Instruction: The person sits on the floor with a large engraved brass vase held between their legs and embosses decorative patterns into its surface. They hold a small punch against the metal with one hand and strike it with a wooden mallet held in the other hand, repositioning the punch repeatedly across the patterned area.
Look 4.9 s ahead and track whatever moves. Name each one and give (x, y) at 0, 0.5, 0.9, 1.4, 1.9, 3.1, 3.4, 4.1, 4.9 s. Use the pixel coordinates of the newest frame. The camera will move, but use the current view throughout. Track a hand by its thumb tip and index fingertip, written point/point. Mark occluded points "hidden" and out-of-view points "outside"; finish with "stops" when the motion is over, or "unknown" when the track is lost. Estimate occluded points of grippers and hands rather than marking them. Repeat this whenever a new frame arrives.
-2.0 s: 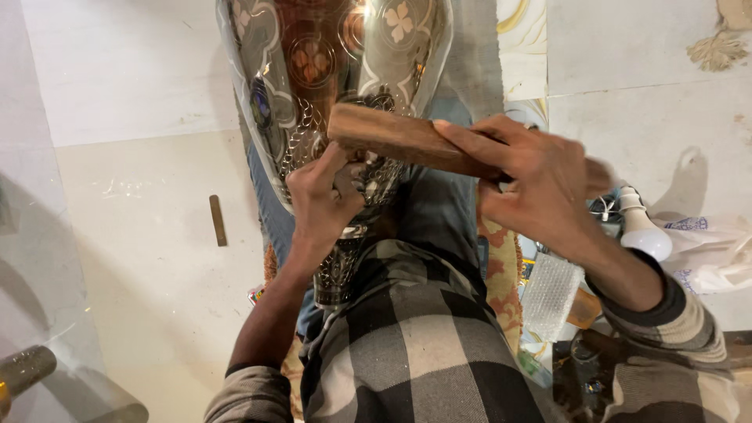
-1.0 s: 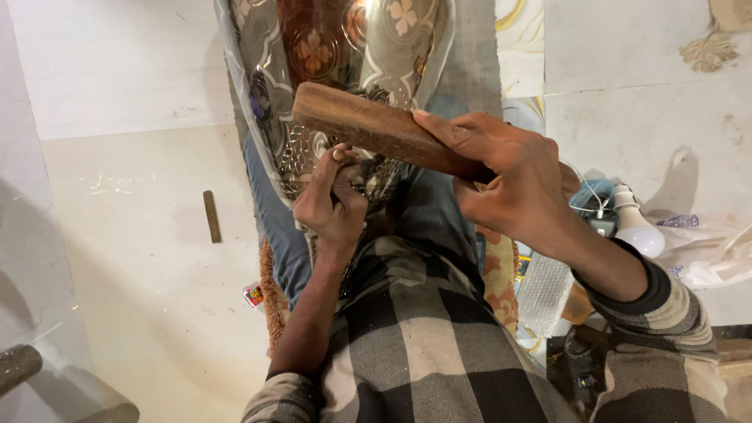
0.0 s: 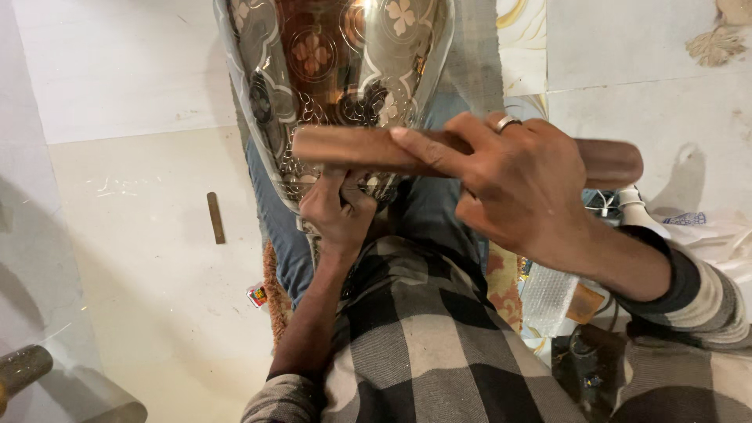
wooden mallet stick: (464, 155) (477, 159) (467, 175) (425, 130) (435, 164) (463, 186) (435, 157) (413, 139) (382, 102)
small metal punch: (362, 155) (376, 146) (368, 147) (363, 150) (325, 151) (367, 147) (352, 146) (301, 171) (268, 91)
left hand: (346, 183)/(345, 159) (361, 186)/(370, 143) (341, 177)/(356, 135) (342, 185)/(346, 152) (332, 160)/(317, 139) (333, 176)/(363, 134) (327, 180)/(342, 137) (307, 173)/(289, 162) (282, 105)/(252, 72)
right hand: (476, 160)/(407, 131) (479, 193)/(478, 123) (472, 208)/(472, 153) (463, 168)/(441, 99) (426, 193)/(436, 135) (456, 212)/(469, 163) (462, 196)/(441, 134) (426, 148)/(366, 128) (410, 150)/(395, 77)

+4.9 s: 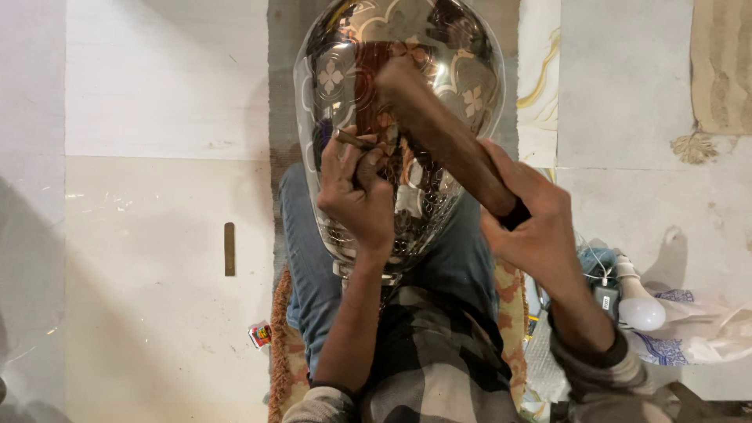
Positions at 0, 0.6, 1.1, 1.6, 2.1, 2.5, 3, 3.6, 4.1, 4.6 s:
wooden mallet stick: (470, 165) (433, 100) (430, 97) (422, 69) (536, 149) (532, 220) (491, 200) (435, 109) (469, 102) (413, 113)
small metal punch: (356, 141) (359, 144) (360, 147) (381, 132) (419, 125) (441, 153) (361, 138) (363, 143) (364, 151) (366, 158)
left hand: (365, 154)/(348, 123) (364, 151)/(340, 135) (369, 149)/(355, 135) (375, 144)/(380, 125) (403, 152)/(430, 118) (411, 161)/(451, 144) (373, 152)/(366, 122) (364, 161)/(351, 123) (364, 164)/(353, 137) (368, 167)/(357, 144)
right hand: (489, 210)/(490, 145) (404, 112)/(320, 82) (414, 98)/(340, 75) (485, 122)/(409, 2) (531, 188)/(546, 111) (517, 238)/(554, 195) (474, 234)/(488, 194) (480, 147)/(390, 70) (468, 132)/(381, 82) (442, 147)/(350, 82)

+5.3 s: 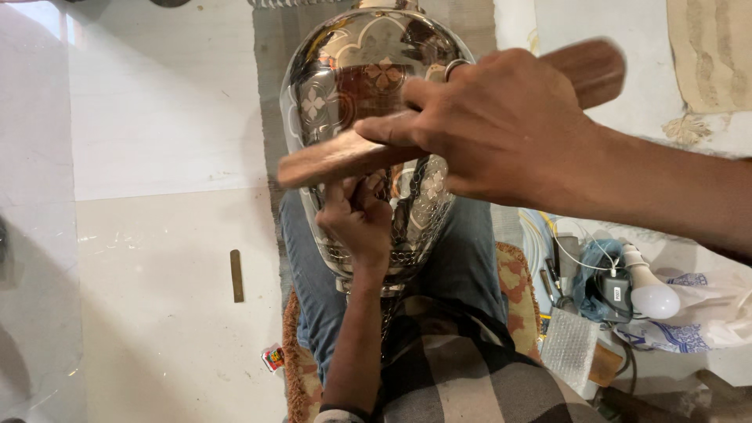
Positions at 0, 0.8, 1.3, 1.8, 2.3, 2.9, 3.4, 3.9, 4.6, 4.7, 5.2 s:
wooden mallet stick: (452, 121) (496, 161) (489, 231) (457, 160) (413, 101) (418, 133) (481, 128) (489, 122) (520, 226) (506, 247) (479, 259)
small metal punch: (374, 164) (402, 153) (403, 127) (354, 167) (356, 169) (354, 181) (371, 178) (389, 146) (428, 174) (434, 186) (361, 169)
left hand: (357, 192)/(348, 155) (377, 177)/(406, 144) (399, 153)/(413, 129) (353, 176)/(350, 149) (349, 193)/(345, 156) (356, 184)/(349, 169) (363, 183)/(371, 153) (379, 176)/(396, 154) (400, 181)/(437, 174) (402, 188)/(441, 183) (375, 180)/(363, 154)
right hand: (453, 156)/(365, 127) (525, 200)/(492, 131) (487, 265)/(500, 211) (484, 196)/(465, 133) (457, 136)/(371, 71) (439, 156)/(358, 115) (501, 152)/(413, 119) (508, 164)/(473, 100) (509, 250)/(534, 203) (495, 270)/(511, 229) (468, 283)/(485, 239)

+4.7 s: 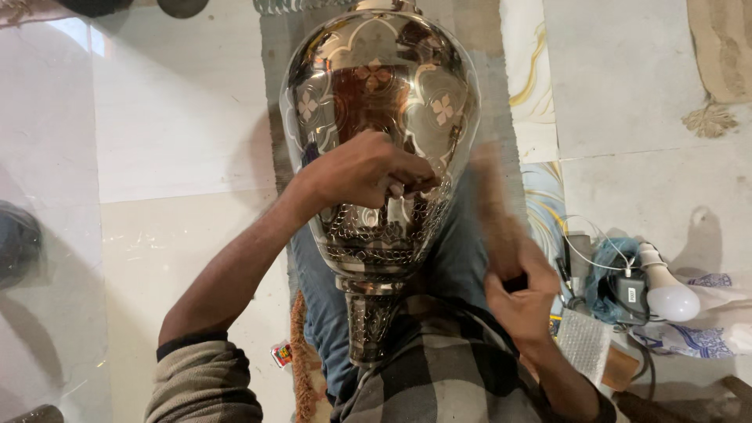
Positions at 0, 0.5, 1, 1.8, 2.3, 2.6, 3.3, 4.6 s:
wooden mallet stick: (503, 244) (478, 258) (427, 140) (420, 143) (448, 141) (388, 150) (417, 168) (484, 165)
small metal punch: (425, 182) (350, 166) (360, 166) (348, 191) (350, 190) (352, 190) hidden (389, 172)
left hand: (393, 184)/(432, 179) (364, 177)/(352, 151) (352, 182)/(346, 153) (352, 202)/(339, 176) (358, 199)/(339, 176) (357, 207)/(343, 180) (356, 210)/(339, 185) (380, 196)/(395, 168)
right hand: (491, 268)/(507, 226) (466, 283)/(485, 237) (467, 179)/(428, 110) (461, 168)/(394, 121) (434, 154)/(357, 141) (419, 169)/(344, 143) (422, 179)/(349, 167) (508, 194)/(473, 128)

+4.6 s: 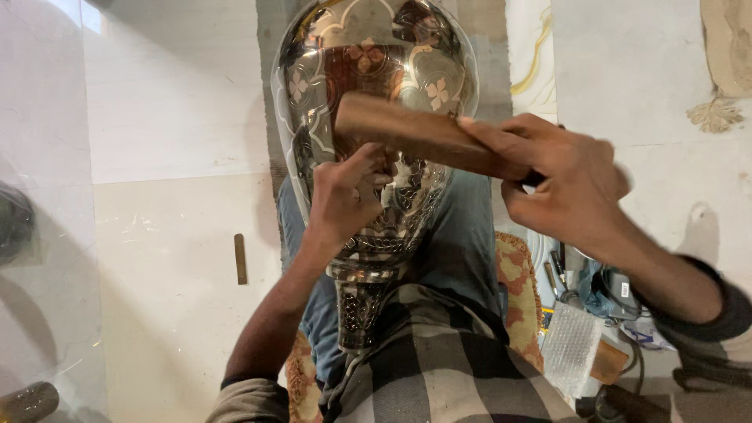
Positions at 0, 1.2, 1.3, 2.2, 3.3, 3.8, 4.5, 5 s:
wooden mallet stick: (479, 149) (474, 222) (465, 204) (418, 136) (483, 146) (434, 154) (461, 158) (495, 197)
small metal punch: (382, 155) (351, 168) (352, 164) (347, 179) hidden hidden (376, 181) (407, 168)
left hand: (372, 180)/(388, 152) (345, 175)/(343, 150) (343, 173)/(344, 147) (344, 197)/(335, 165) (350, 197)/(334, 177) (357, 199)/(348, 186) (369, 188)/(380, 164) (380, 193)/(413, 167)
right hand: (503, 181)/(469, 109) (462, 253)/(478, 205) (463, 236)/(475, 184) (452, 163)/(364, 130) (463, 163)/(386, 141) (436, 175)/(359, 148) (492, 185)/(435, 127) (511, 228)/(511, 169)

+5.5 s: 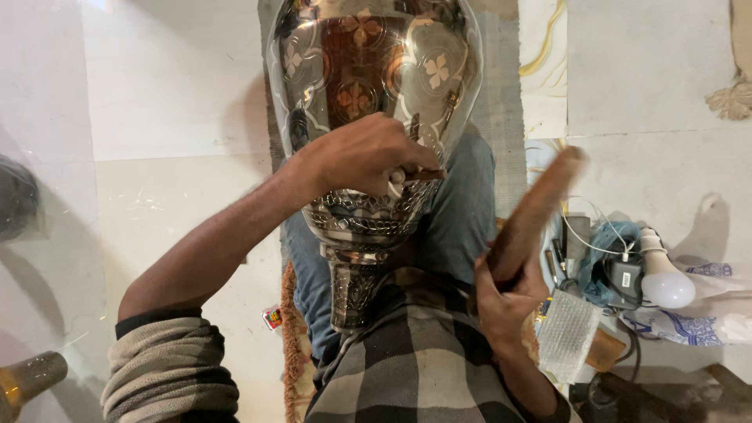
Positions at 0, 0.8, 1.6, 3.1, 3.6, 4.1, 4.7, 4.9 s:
wooden mallet stick: (521, 235) (455, 175) (408, 135) (428, 138) (492, 184) (490, 232) (480, 258) (475, 238)
small metal punch: (427, 175) (353, 154) (351, 168) (375, 159) (404, 155) (425, 168) (397, 138) (351, 165)
left hand: (389, 166)/(436, 166) (346, 164)/(350, 138) (345, 186)/(344, 156) (362, 178)/(373, 148) (382, 185)/(403, 156) (390, 181)/(434, 168) (398, 142)/(418, 131) (362, 170)/(359, 147)
right hand: (482, 261)/(504, 226) (461, 211)/(465, 154) (451, 156)/(376, 123) (477, 170)/(427, 106) (509, 222)/(509, 156) (492, 261)/(508, 209) (458, 281)/(489, 245) (457, 262)/(481, 221)

